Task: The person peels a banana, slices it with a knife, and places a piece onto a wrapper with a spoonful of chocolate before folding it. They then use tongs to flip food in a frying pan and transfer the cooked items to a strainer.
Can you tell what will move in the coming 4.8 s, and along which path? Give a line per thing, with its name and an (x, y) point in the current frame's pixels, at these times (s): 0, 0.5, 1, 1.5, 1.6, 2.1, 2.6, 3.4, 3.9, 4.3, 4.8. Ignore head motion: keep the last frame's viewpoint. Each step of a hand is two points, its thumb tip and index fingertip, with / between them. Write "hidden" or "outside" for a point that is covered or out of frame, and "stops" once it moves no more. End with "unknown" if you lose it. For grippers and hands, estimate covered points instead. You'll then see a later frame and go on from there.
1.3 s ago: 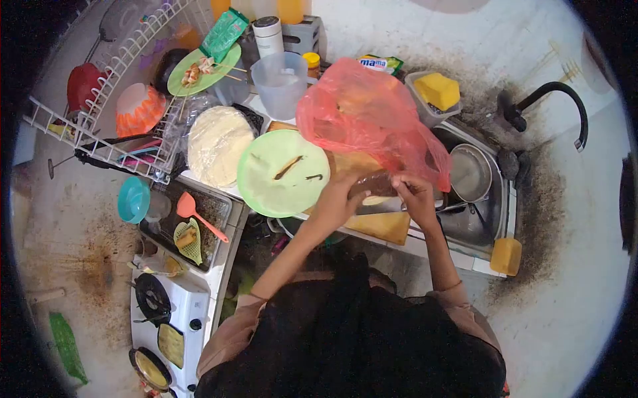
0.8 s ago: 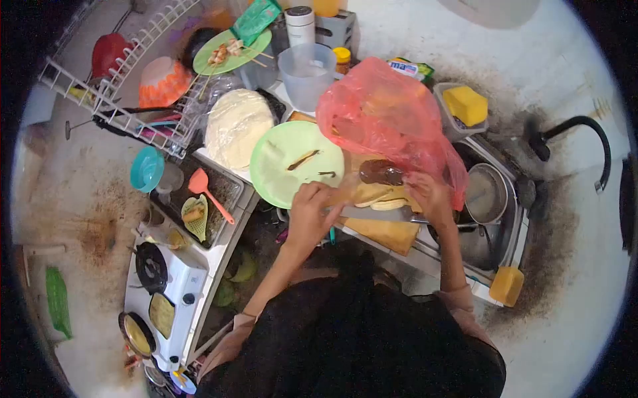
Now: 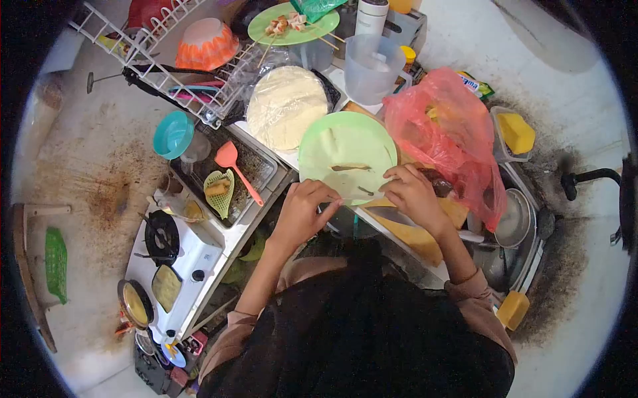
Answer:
thin wrapper with banana and chocolate filling: (350, 171) (344, 148) (346, 142) (343, 157) (342, 158) (348, 162) (348, 158) (356, 166) (349, 168) (345, 166) (345, 161)
left hand: (339, 204)/(335, 199) (327, 131)/(325, 124) (349, 163)/(349, 156) (330, 138)/(337, 116) (335, 134)/(346, 112) (344, 150)/(353, 139) (327, 145)/(317, 140) (350, 146)/(344, 142) (349, 148)/(344, 142) (344, 143)/(342, 138) (344, 149)/(347, 139)
right hand: (390, 196)/(386, 186) (373, 138)/(374, 136) (369, 162)/(370, 157) (354, 153)/(352, 146) (355, 151)/(352, 141) (362, 155)/(357, 145) (346, 163)/(340, 147) (375, 154)/(385, 152) (350, 141)/(355, 140) (362, 153)/(354, 147) (356, 168)/(349, 153)

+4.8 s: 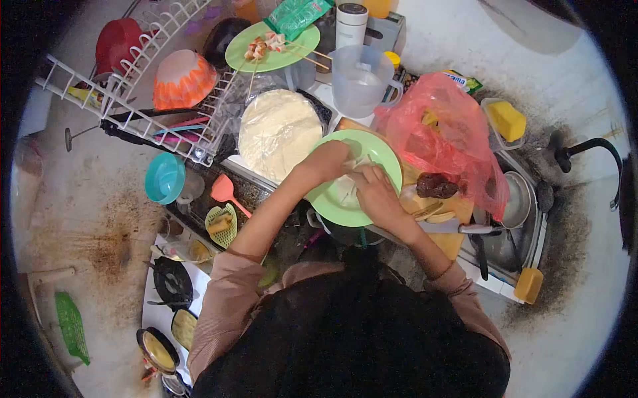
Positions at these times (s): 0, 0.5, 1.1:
left hand: (346, 169)/(347, 158) (347, 180)/(351, 172) (343, 182)/(347, 167)
right hand: (363, 187)/(353, 173) (372, 173)/(368, 168) (371, 179)/(363, 171)

